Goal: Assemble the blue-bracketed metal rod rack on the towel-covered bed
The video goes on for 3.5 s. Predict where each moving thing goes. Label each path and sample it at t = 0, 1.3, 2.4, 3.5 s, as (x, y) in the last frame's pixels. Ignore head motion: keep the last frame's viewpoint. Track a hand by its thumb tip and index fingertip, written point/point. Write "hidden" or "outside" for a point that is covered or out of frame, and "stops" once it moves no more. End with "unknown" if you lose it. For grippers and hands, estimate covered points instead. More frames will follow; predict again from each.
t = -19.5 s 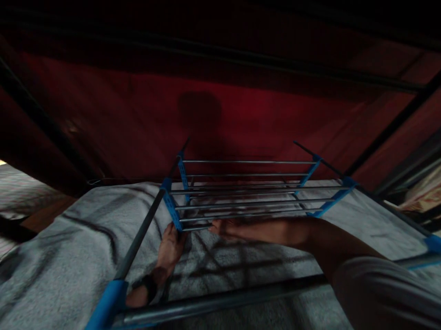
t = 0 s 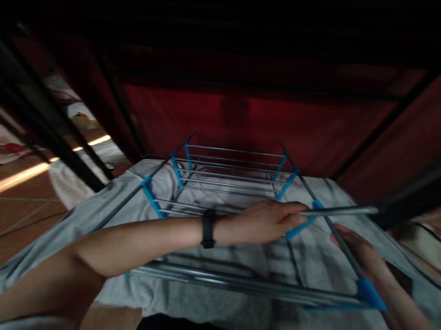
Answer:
metal rod rack with blue brackets: (227, 215) (231, 198) (223, 206) (227, 202)
silver metal rod: (276, 215) (217, 202) (230, 199) (230, 203)
left hand: (307, 222)/(311, 221) (287, 211)/(291, 209) (273, 214)/(276, 208) (155, 176)/(158, 190)
right hand: (335, 235)/(335, 227) (319, 204)/(313, 202) (291, 217)/(284, 208) (208, 202)/(207, 204)

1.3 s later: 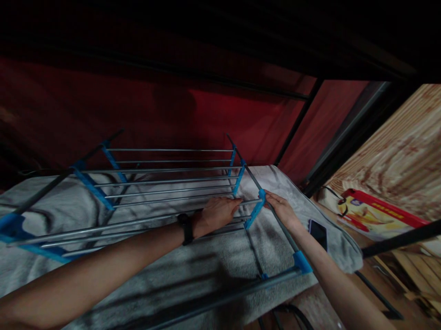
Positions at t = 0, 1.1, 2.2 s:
metal rod rack with blue brackets: (176, 211) (170, 222) (179, 212)
silver metal rod: (162, 218) (180, 209) (179, 215)
left hand: (238, 207)/(243, 204) (226, 214)/(230, 206) (30, 210)/(44, 230)
right hand: (264, 194)/(260, 192) (244, 211)/(238, 203) (143, 225)/(145, 227)

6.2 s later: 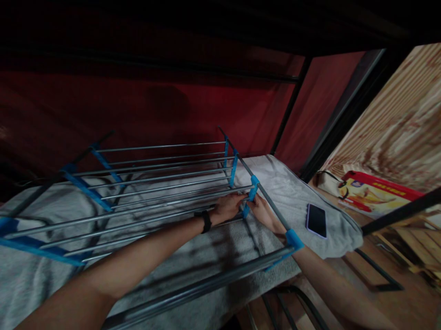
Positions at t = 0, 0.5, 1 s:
left hand: (241, 202)/(250, 199) (243, 203)/(250, 199) (222, 223)/(229, 213)

